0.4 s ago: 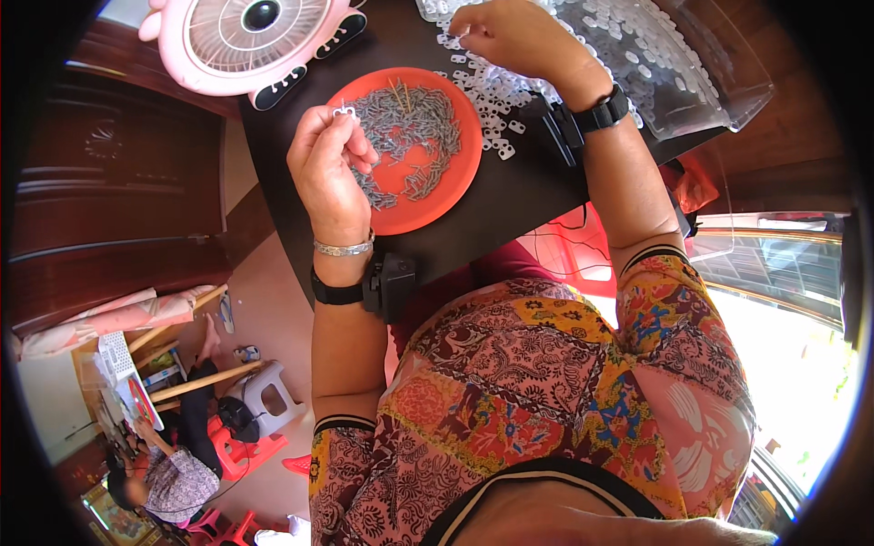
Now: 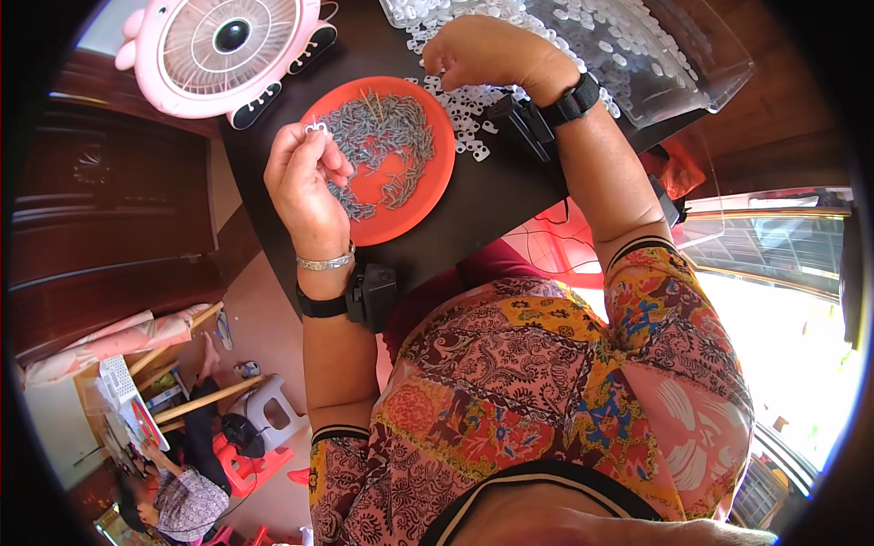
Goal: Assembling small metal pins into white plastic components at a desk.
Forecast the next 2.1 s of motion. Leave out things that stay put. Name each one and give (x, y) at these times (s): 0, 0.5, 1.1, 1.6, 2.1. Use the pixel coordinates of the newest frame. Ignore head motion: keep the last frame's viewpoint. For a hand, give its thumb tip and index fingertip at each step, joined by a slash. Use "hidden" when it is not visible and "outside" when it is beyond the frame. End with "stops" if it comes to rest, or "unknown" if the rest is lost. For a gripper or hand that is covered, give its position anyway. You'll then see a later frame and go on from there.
white plastic piece with metal pins: (317, 128) hidden hidden (342, 255) (350, 259)
small white plastic piece: hidden hidden hidden (511, 111) (487, 113)
left hand: (311, 132)/(324, 138) (316, 130)/(326, 136) (297, 185)/(318, 182) (339, 258)/(350, 262) (346, 261)/(357, 264)
right hand: (446, 81)/(437, 68) (446, 53)/(440, 50) (545, 106)/(545, 96) (507, 118)/(503, 108) (492, 116)/(489, 106)

